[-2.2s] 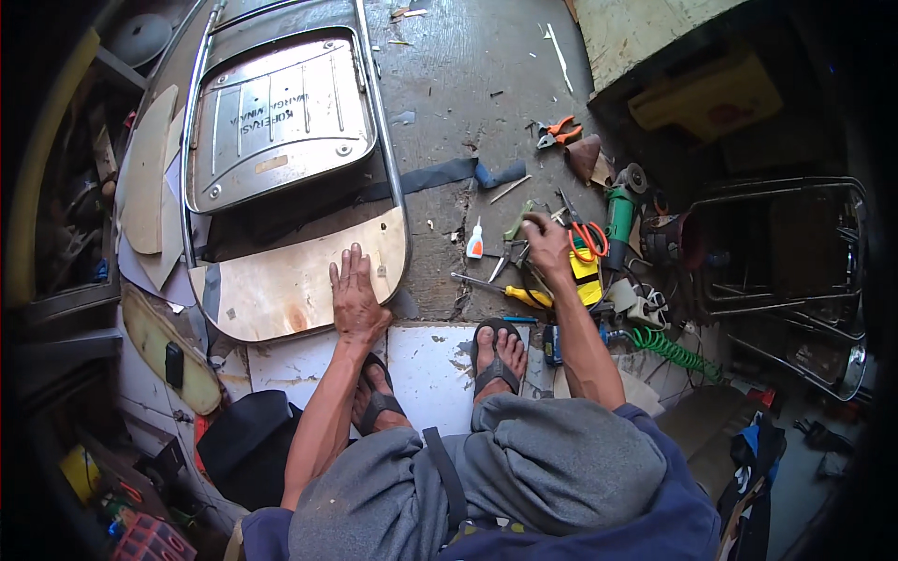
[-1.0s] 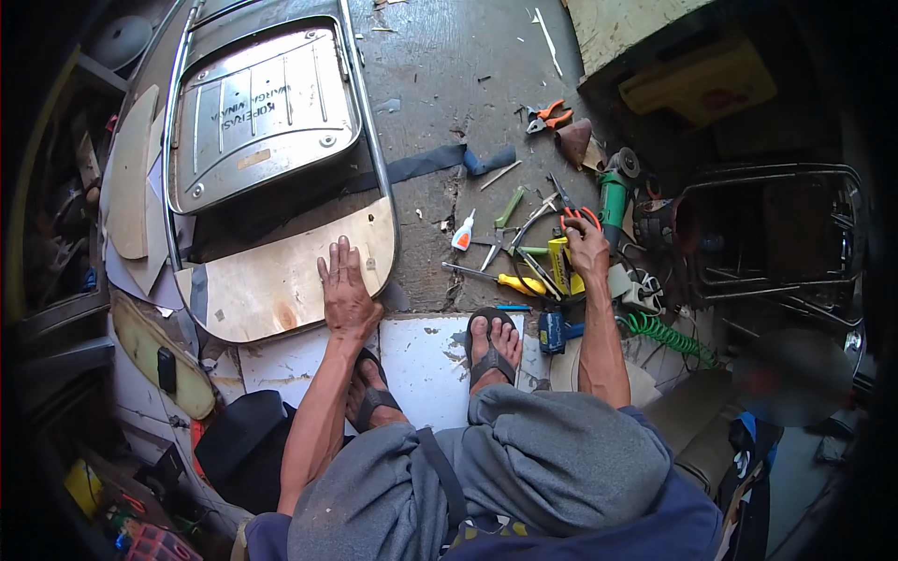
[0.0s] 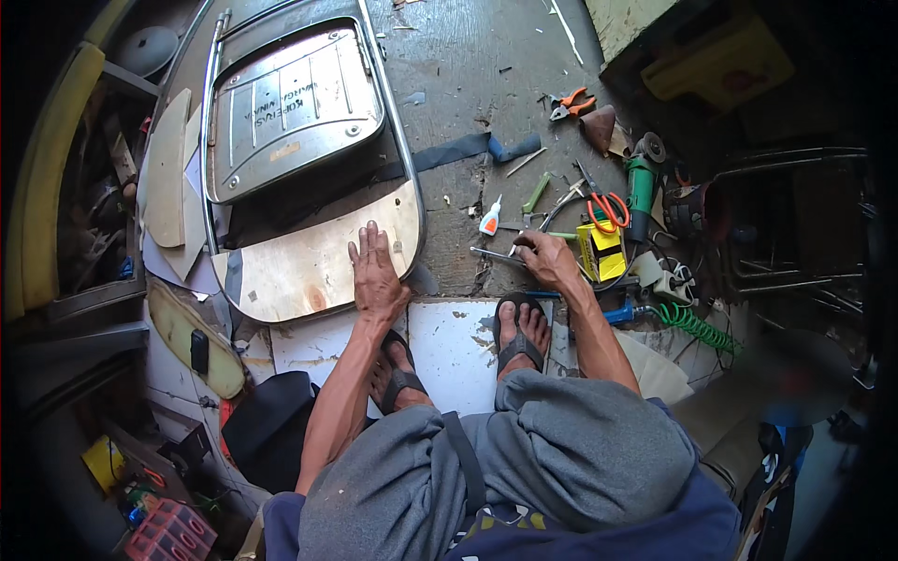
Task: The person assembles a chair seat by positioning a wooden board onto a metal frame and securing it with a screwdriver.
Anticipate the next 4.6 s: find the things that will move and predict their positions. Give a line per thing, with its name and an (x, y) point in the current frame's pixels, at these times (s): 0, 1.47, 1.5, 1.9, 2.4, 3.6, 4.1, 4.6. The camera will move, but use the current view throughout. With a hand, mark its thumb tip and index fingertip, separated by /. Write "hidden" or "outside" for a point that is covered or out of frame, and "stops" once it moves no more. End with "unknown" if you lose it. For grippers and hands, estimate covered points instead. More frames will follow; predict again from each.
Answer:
chrome folding chair with black seat: (299, 133) (243, 77) (240, 81) (243, 102) (235, 87) (304, 141) stops
curved plywood board: (320, 262) (176, 247) (171, 246) (208, 260) (196, 251) (333, 276) stops
small metal screw: hidden hidden hidden hidden hidden hidden (467, 278) (443, 296)
left hand: (393, 281)/(382, 230) (281, 230)/(251, 158) (281, 234)/(255, 163) (298, 256)/(281, 198) (292, 253)/(274, 180) (395, 288)/(395, 254) (424, 307)/(413, 276) (440, 298)/(433, 291)
right hand: (519, 249)/(518, 243) (498, 255)/(495, 247) (487, 253)/(485, 244) (427, 289)/(418, 280) (399, 290)/(395, 285) (475, 267)/(477, 259) (471, 277)/(468, 275) (448, 291)/(448, 307)

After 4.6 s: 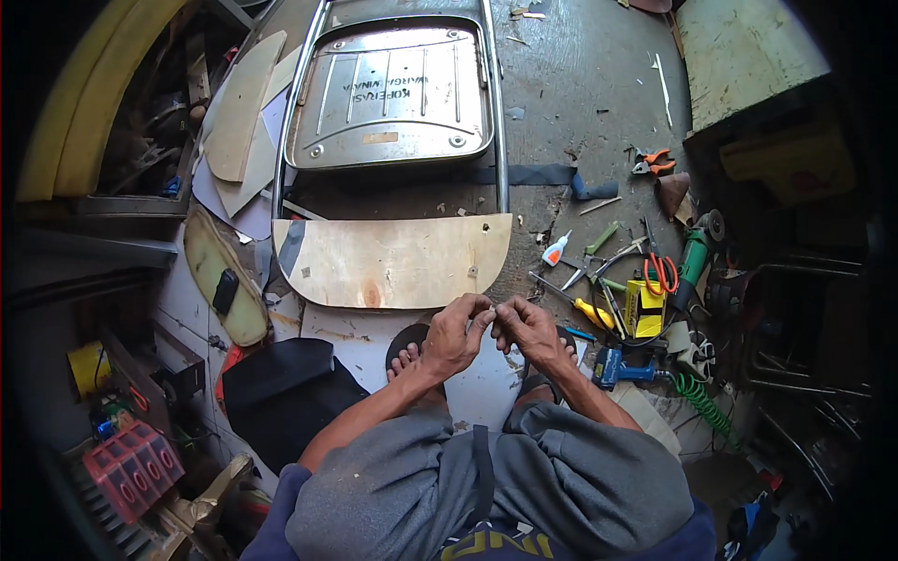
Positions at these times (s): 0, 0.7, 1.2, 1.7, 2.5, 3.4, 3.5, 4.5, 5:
chrome folding chair with black seat: (391, 119) (391, 119) (391, 119) (391, 119) (391, 119) (390, 124) (386, 121) (256, 106) (250, 126)
small metal screw: (494, 310) (484, 320) (487, 324) (505, 325) (512, 325) hidden hidden (338, 291) (243, 261)
left hand: (491, 312)/(485, 303) (479, 310)/(479, 332) (483, 316)/(482, 336) (501, 310)/(501, 334) (504, 314)/(507, 333) (444, 299)/(446, 260) (441, 298)/(445, 258) (303, 315)/(291, 302) (300, 337)/(289, 327)
right hand: (500, 307)/(494, 321) (485, 328)/(491, 318) (495, 339)/(495, 328) (510, 337)/(511, 329) (517, 335)/(521, 328) (521, 244)/(508, 246) (519, 245)/(508, 246) (355, 295)/(352, 275) (259, 261)/(253, 240)

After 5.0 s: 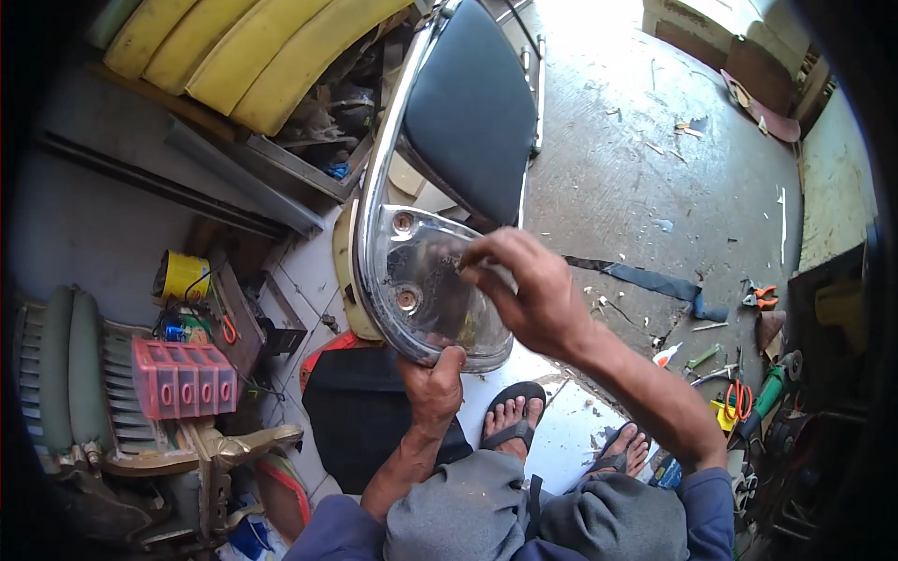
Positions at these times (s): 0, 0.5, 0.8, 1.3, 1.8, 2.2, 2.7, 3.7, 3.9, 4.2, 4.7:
left hand: (456, 349)/(449, 337) (440, 354)/(430, 329) (443, 356)/(437, 337) (454, 354)/(447, 332) (432, 338)/(380, 299) (425, 328)/(352, 299) (425, 337)/(366, 298) (435, 348)/(372, 305) (436, 345)/(369, 303) (438, 341)/(375, 305) (445, 348)/(443, 333)
right hand: (473, 274)/(475, 255) (450, 290)/(455, 268) (444, 292)/(448, 274) (460, 240)/(460, 239) (465, 243)/(463, 240) (462, 253)/(460, 249) (452, 282)/(456, 268) (445, 206)/(453, 207) (446, 203)/(453, 205) (450, 208)/(456, 209) (453, 209)/(458, 210)

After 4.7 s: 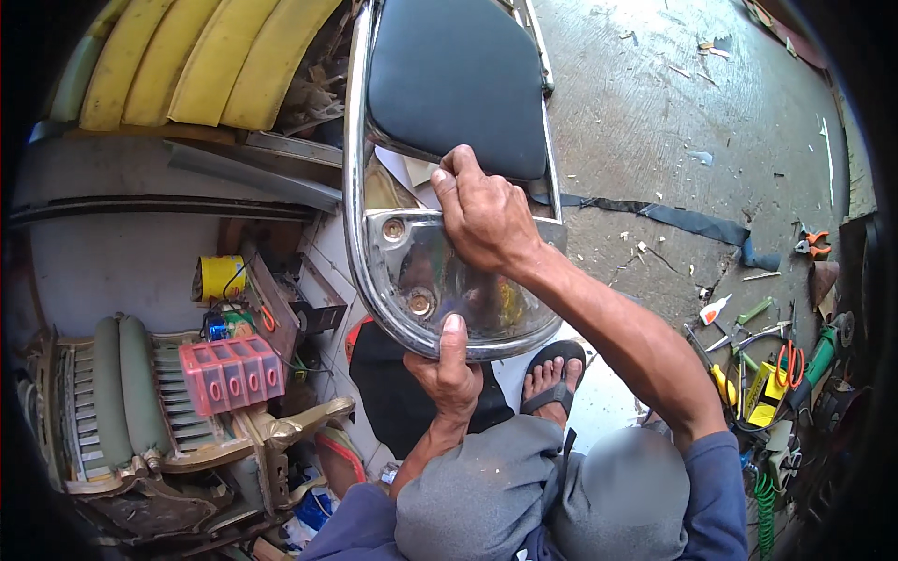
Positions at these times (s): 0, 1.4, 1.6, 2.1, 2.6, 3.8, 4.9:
chrome folding chair with black seat: (453, 123) (439, 133) (442, 124) (426, 122) (430, 121) (479, 122) (451, 134)
yellow-handled screwdriver: (717, 373) hidden hidden hidden hidden (723, 381) (544, 346)
left hand: (455, 323)/(454, 305) (488, 326)/(492, 320) (497, 328)/(500, 314) (499, 323)/(505, 324) (503, 319)/(511, 319) (449, 320)/(446, 300) (494, 325)/(487, 324)
right hand: (442, 172)/(452, 171) (475, 316)/(442, 294) (476, 315)/(442, 296) (477, 308)/(446, 292) (484, 298)/(459, 283) (689, 344)/(691, 340) (596, 364)/(554, 325)

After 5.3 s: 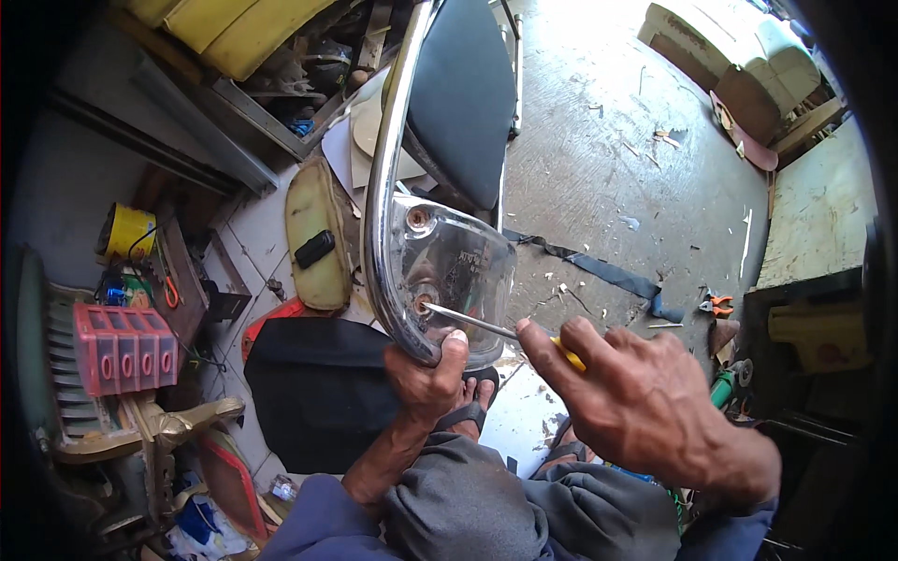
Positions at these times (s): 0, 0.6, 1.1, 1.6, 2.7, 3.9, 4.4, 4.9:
chrome folding chair with black seat: (452, 140) (434, 120) (443, 133) (473, 127) (458, 139) (459, 131) (450, 124) (460, 114)
yellow-handled screwdriver: (540, 342) (579, 314) (606, 292) (619, 384) hidden hidden (595, 374) (595, 374)
small metal screw: (422, 304) (400, 299) (382, 294) (379, 294) hidden hidden (429, 299) (406, 295)
small pale square nut: hidden hidden hidden (607, 172) (607, 172) (607, 172) (607, 172) (591, 149)
left hand: (454, 336)/(456, 339) (448, 332)/(448, 342) (414, 325)/(418, 332) (413, 332)/(395, 317) (417, 339)/(382, 310) (469, 336)/(463, 351) (464, 330)/(460, 345) (439, 321)/(428, 315)
right hand: (567, 382)/(539, 327) (456, 372)/(497, 353) (618, 315)/(602, 289) (603, 386)/(610, 381) (570, 373)/(570, 365) (451, 308)/(442, 280) (553, 220)/(549, 199) (609, 183)/(607, 177)

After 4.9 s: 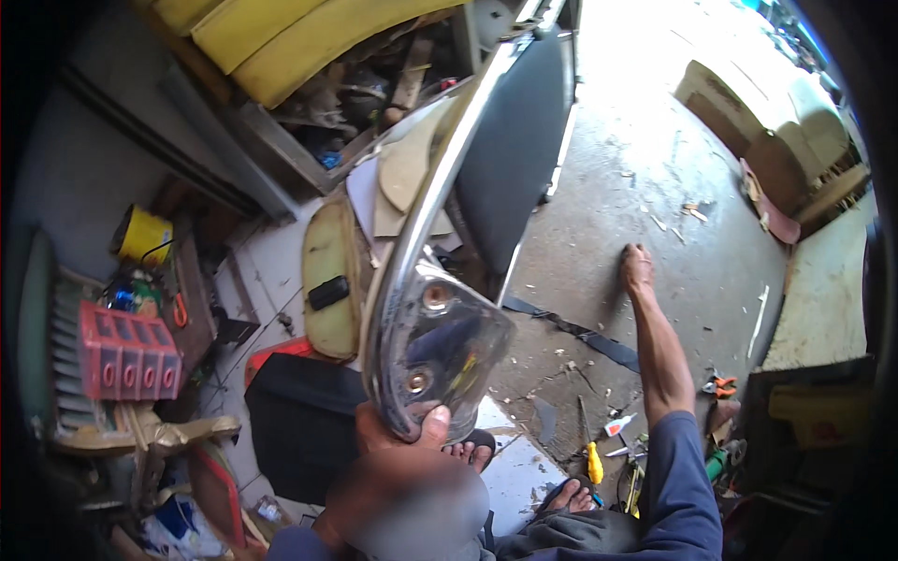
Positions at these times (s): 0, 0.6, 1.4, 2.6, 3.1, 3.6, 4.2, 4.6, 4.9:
chrome folding chair with black seat: (494, 196) (520, 214) (531, 249) (494, 252) (480, 244) (484, 246) (477, 247) (474, 246) (492, 244)
curved plywood board: hidden (451, 307) (462, 370) (394, 317) (391, 309) (394, 309) (388, 311) (385, 311) (396, 310)
small pale square nut: (621, 233) (575, 183) (684, 317) hidden hidden (506, 405) (505, 400) hidden hidden
left hand: (446, 412)/(436, 401) (482, 417)/(470, 407) (489, 433)/(485, 396) (464, 407)/(459, 391) (465, 404)/(457, 389) stops
right hand: (632, 253)/(631, 247) (599, 177)/(554, 175) (706, 320)/(671, 311) (521, 410)/(514, 394) (528, 402)/(510, 394) (522, 409)/(514, 401) (517, 402)/(519, 393) (511, 399)/(519, 393) (521, 393)/(539, 390)

